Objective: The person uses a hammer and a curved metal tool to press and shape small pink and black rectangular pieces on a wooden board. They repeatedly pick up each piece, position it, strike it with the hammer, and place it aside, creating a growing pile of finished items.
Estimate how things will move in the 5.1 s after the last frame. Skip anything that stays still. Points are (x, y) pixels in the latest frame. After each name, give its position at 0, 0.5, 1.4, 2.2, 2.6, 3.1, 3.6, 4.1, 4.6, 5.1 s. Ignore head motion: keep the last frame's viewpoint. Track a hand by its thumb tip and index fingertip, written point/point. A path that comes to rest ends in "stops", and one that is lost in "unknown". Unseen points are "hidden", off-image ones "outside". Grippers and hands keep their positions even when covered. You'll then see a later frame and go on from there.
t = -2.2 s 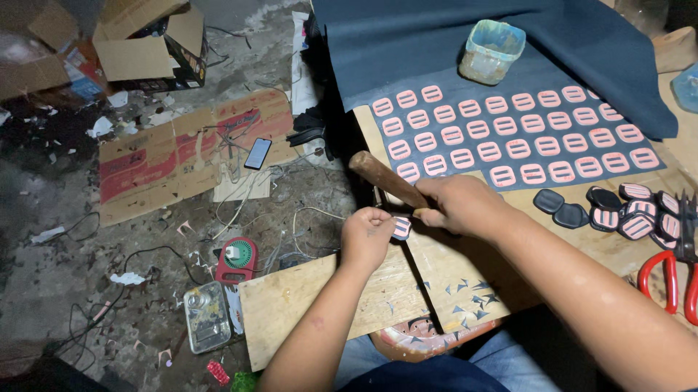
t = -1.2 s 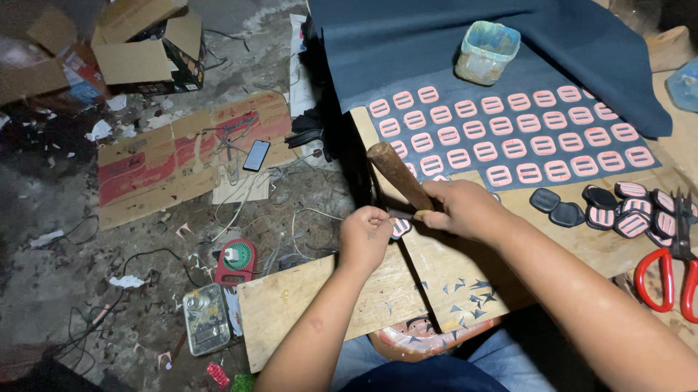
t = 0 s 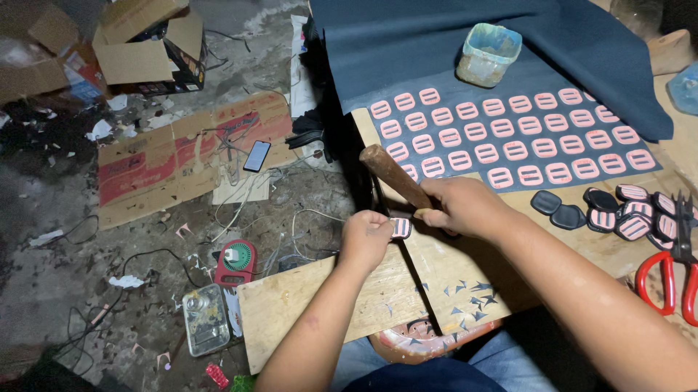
wooden-handled hammer: (412, 192) (408, 195) (415, 195) (410, 193) (417, 193) (418, 194) (412, 195) (418, 194) (406, 193) (428, 194)
right hand: (414, 218)/(424, 200) (418, 221)/(422, 202) (425, 225)/(427, 204) (417, 222)/(424, 203) (426, 225)/(429, 202) (425, 227)/(425, 202) (420, 223)/(423, 203) (426, 227)/(423, 203) (415, 223)/(422, 205) (426, 227)/(430, 205)

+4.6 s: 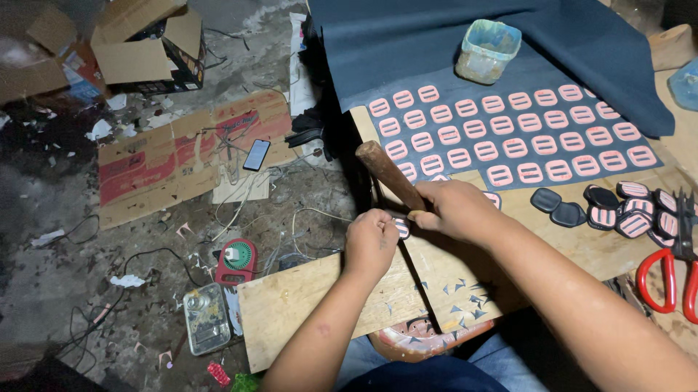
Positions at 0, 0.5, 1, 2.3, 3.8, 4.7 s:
wooden-handled hammer: (406, 192) (428, 192) (407, 196) (427, 197) (421, 321) (415, 326)
pink and black buckle piece: (400, 229) (401, 228) (402, 229) (401, 228) (386, 313) (384, 311)
left hand: (391, 223)/(388, 222) (400, 223)/(397, 221) (397, 224)/(393, 223) (399, 226)/(392, 221) (392, 330)/(390, 316) (389, 330)/(385, 328)
right hand: (415, 222)/(422, 204) (427, 225)/(430, 204) (420, 223)/(427, 206) (435, 229)/(440, 211) (411, 330)/(411, 285) (403, 337)/(401, 310)

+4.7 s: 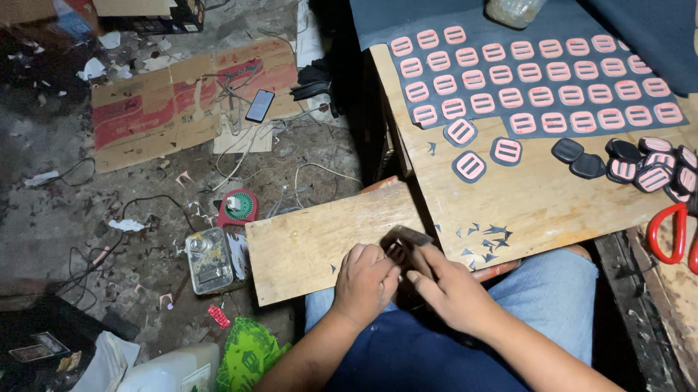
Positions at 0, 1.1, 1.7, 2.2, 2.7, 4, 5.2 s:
wooden-handled hammer: (423, 267) (425, 262) (416, 265) (419, 267) (418, 266) (494, 257) (504, 264)
pink and black buckle piece: (393, 253) (388, 250) (385, 254) (383, 252) (382, 252) (404, 233) (422, 237)
left hand: (397, 270)/(392, 269) (396, 265)/(387, 257) (389, 264)/(378, 243) (394, 257)/(378, 237) (391, 262)/(377, 234) (409, 229)/(416, 232) (431, 237)/(426, 227)
right hand: (411, 275)/(410, 252) (412, 267)/(408, 249) (409, 274)/(399, 254) (408, 277)/(401, 257) (410, 276)/(405, 265) (504, 235)/(478, 234) (504, 246)/(481, 242)

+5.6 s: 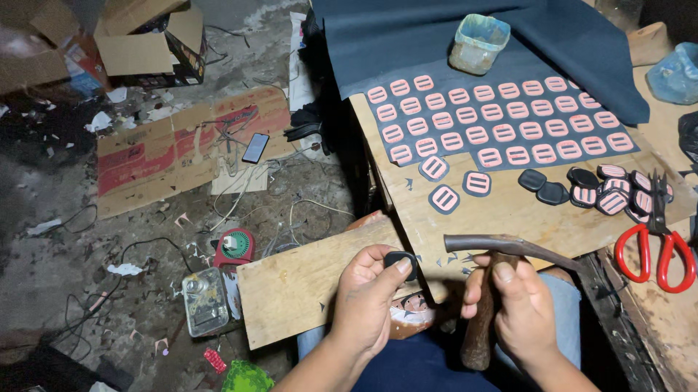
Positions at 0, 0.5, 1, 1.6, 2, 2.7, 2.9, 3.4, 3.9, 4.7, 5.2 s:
wooden-handled hammer: (491, 285) (483, 290) (489, 285) (478, 294) (517, 295) (515, 271) (520, 261) (506, 238) (503, 224) (399, 166) (401, 159)
pink and black buckle piece: (400, 266) (403, 262) (397, 250) (399, 252) (447, 216) (511, 186) stops
pink and black buckle piece: (444, 199) (444, 199) (444, 199) (444, 199) (444, 199) (442, 198) (442, 201) (398, 200) (390, 197) stops
left hand: (404, 263)/(397, 249) (405, 265)/(393, 242) (383, 247)/(386, 241) (393, 256)/(391, 240) (440, 222)/(443, 215) (449, 212)/(426, 184) (452, 213)/(436, 188) (402, 202)/(398, 194) (390, 189)/(391, 185) (390, 183)/(385, 181) (390, 183)/(387, 183)
right hand: (504, 267)/(478, 261) (487, 270)/(465, 265) (498, 264)/(474, 259) (465, 289)/(458, 273) (505, 291)/(496, 277) (504, 288)/(517, 242) (529, 289)/(513, 257) (542, 238)/(502, 225) (476, 235)/(487, 234) (404, 187)/(417, 169) (399, 187)/(408, 160)

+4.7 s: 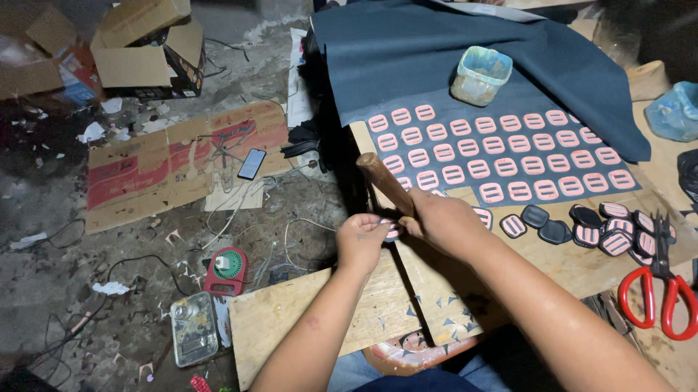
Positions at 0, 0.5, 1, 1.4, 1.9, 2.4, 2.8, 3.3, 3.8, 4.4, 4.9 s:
right hand: (405, 221)/(418, 202) (400, 221)/(409, 192) (404, 222)/(408, 192) (396, 216)/(399, 192) (399, 218)/(404, 191) (404, 221)/(407, 193) (400, 221)/(404, 194) (401, 217)/(401, 191) (399, 217)/(402, 192) stops

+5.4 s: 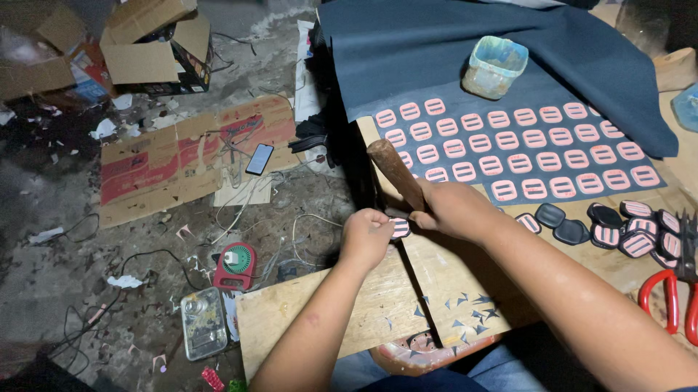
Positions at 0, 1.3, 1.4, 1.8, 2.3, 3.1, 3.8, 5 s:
wooden-handled hammer: (410, 191) (413, 193) (412, 189) (412, 189) (417, 192) (413, 188) (411, 192) (458, 200)
right hand: (408, 218)/(411, 192) (414, 222)/(417, 194) (412, 220)/(416, 192) (410, 219)/(414, 192) (414, 224)/(416, 190) (414, 219)/(419, 191) (408, 220)/(415, 191) (434, 226)/(445, 212)

